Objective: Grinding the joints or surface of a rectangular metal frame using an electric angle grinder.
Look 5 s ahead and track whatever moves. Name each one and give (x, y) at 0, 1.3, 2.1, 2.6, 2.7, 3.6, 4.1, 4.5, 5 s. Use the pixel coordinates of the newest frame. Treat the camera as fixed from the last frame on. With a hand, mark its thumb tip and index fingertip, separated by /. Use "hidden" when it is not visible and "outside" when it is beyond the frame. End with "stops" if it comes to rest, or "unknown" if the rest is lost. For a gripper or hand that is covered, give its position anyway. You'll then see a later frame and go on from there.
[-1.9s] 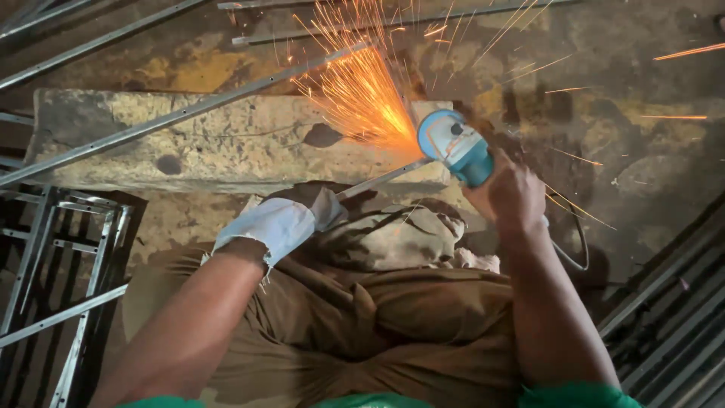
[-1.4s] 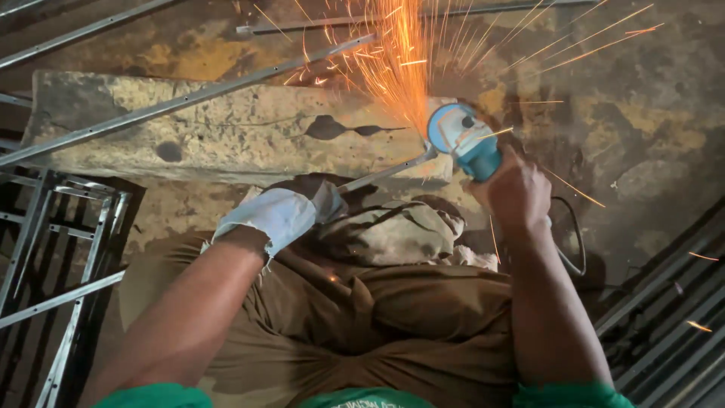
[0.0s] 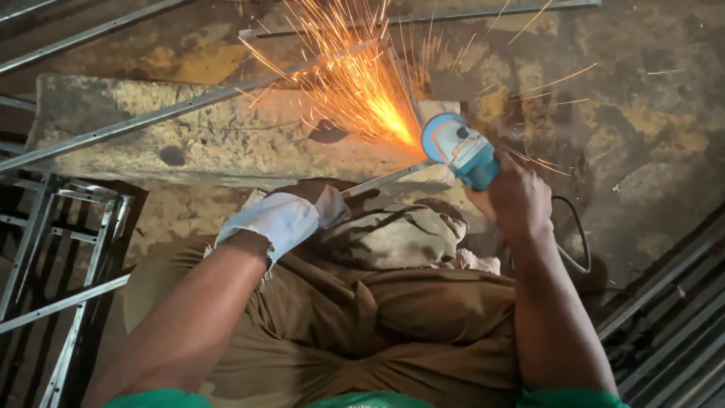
rectangular metal frame: (193, 176) (202, 162) (195, 164) stops
left hand: (309, 209)/(310, 208) (326, 194)/(329, 205) (314, 203)/(316, 215) (315, 208)/(313, 220) (324, 200)/(321, 207) (325, 203)/(318, 198) (318, 197)/(318, 197) (314, 201)/(316, 202) (320, 200)/(322, 198)
right hand: (468, 190)/(497, 150) (482, 197)/(505, 154) (473, 189)/(499, 148) (473, 190)/(499, 162) (475, 186)/(499, 156) (473, 194)/(498, 157) (484, 200)/(506, 154) (469, 193)/(498, 154) (468, 193)/(499, 157)

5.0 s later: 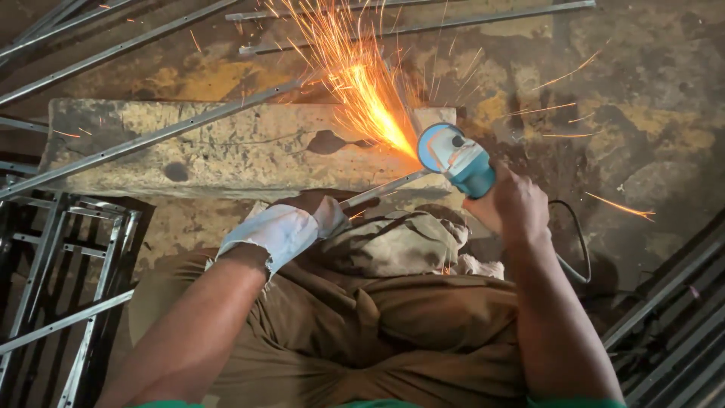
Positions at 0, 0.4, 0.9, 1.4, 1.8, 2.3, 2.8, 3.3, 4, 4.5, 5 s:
blue angle grinder: (459, 160) (455, 163) (456, 161) (457, 156) (481, 161) (462, 159) (461, 156) (464, 155) (460, 157) (460, 162) (472, 165)
left hand: (318, 213)/(321, 210) (327, 200)/(318, 214) (320, 212)/(316, 214) (317, 214)/(317, 216) (306, 213)/(304, 217) (275, 226)/(273, 231) (274, 225)/(269, 233) (289, 218)/(279, 231) (330, 206)/(309, 227) (327, 203)/(312, 222) (328, 208)/(321, 218)
right hand: (466, 200)/(495, 163) (466, 203)/(488, 163) (466, 198)/(483, 167) (461, 195)/(487, 170) (492, 199)/(514, 161) (474, 200)/(493, 160) (471, 192)/(492, 151) (475, 198)/(495, 156) (471, 196)/(492, 159) (472, 198)/(491, 167) (490, 207)/(512, 161)

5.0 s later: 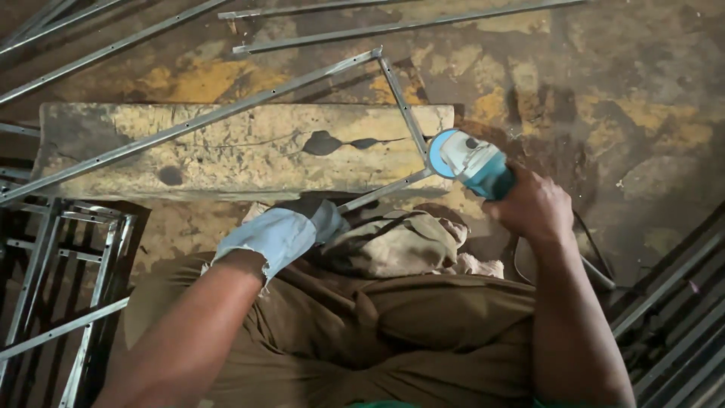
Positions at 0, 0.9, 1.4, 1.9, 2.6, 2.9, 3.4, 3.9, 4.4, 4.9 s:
blue angle grinder: (471, 163) (460, 154) (474, 154) (459, 156) (459, 156) (458, 160) (475, 165) (459, 161) (456, 164) (474, 160)
left hand: (325, 210)/(318, 219) (314, 226)/(317, 216) (316, 221)/(312, 221) (318, 223)/(313, 222) (320, 215)/(301, 231) (315, 223)/(307, 230) (316, 220)/(310, 221) (277, 227)/(277, 224) (273, 230)/(275, 224) (300, 222)/(305, 211)
right hand: (490, 206)/(511, 159) (469, 196)/(494, 159) (487, 191)/(512, 159) (468, 197)/(493, 154) (468, 197)/(490, 157) (472, 199)/(491, 158) (490, 207)/(509, 165) (472, 197)/(497, 166) (470, 201)/(490, 167) (490, 201)/(512, 169)

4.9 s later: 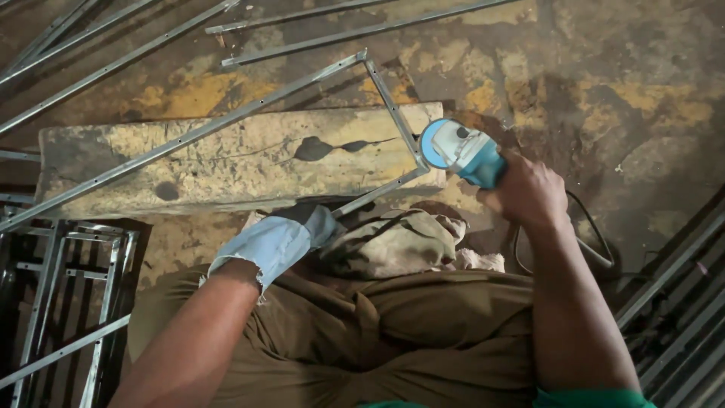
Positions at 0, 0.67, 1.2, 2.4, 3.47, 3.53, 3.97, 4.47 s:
blue angle grinder: (464, 153) (455, 154) (449, 161) (450, 158) (461, 157) (454, 158) (449, 155) (452, 145)
left hand: (295, 226)/(300, 215) (298, 233)/(308, 216) (307, 235)/(302, 238) (320, 210)/(304, 224) (301, 234)/(311, 228) (300, 234)/(310, 227) (292, 232)/(304, 214) (294, 235)/(292, 233)
right hand: (483, 193)/(503, 159) (469, 194)/(487, 159) (466, 194)/(487, 160) (467, 194)/(485, 151) (487, 198)/(499, 163) (480, 199)/(492, 157) (470, 195)/(484, 154) (467, 186)/(490, 150)

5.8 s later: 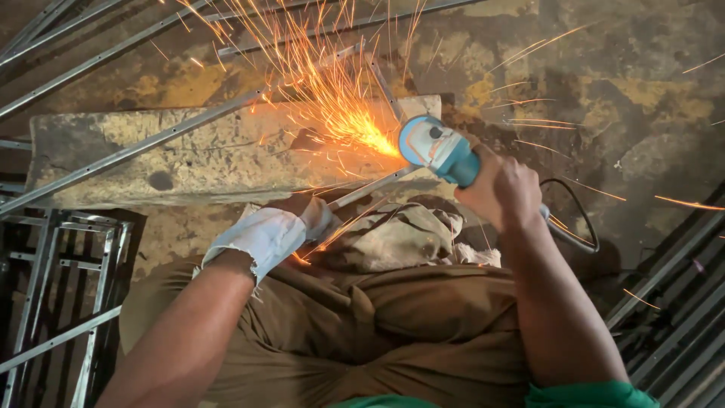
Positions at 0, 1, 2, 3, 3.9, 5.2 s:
blue angle grinder: (442, 151) (449, 157) (455, 161) (464, 155) (444, 157) (449, 155)
left hand: (269, 253)/(268, 253) (301, 223)/(292, 236) (314, 206)/(292, 233) (300, 233)/(305, 212) (312, 211)/(291, 235) (316, 205)/(301, 222)
right hand: (463, 193)/(475, 160) (468, 196)/(483, 152) (476, 198)/(493, 160) (483, 194)/(500, 159) (463, 194)/(479, 158) (465, 196)/(483, 162)

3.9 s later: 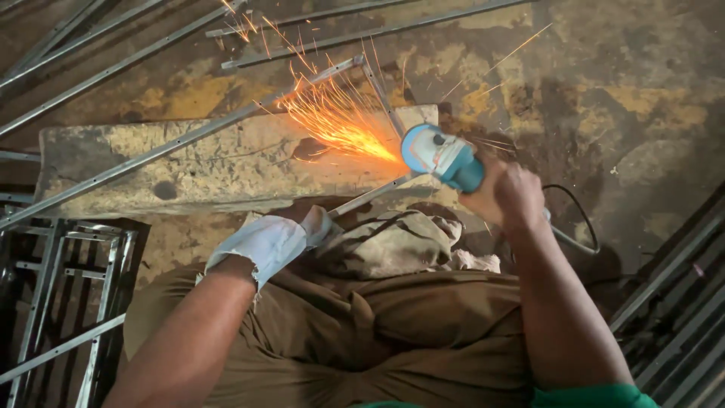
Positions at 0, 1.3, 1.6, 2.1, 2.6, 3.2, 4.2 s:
left hand: (315, 211)/(294, 235) (319, 205)/(304, 222) (323, 206)/(310, 217) (313, 213)/(309, 217) (298, 234)/(299, 231) (308, 218)/(294, 232) (299, 225)/(299, 218)

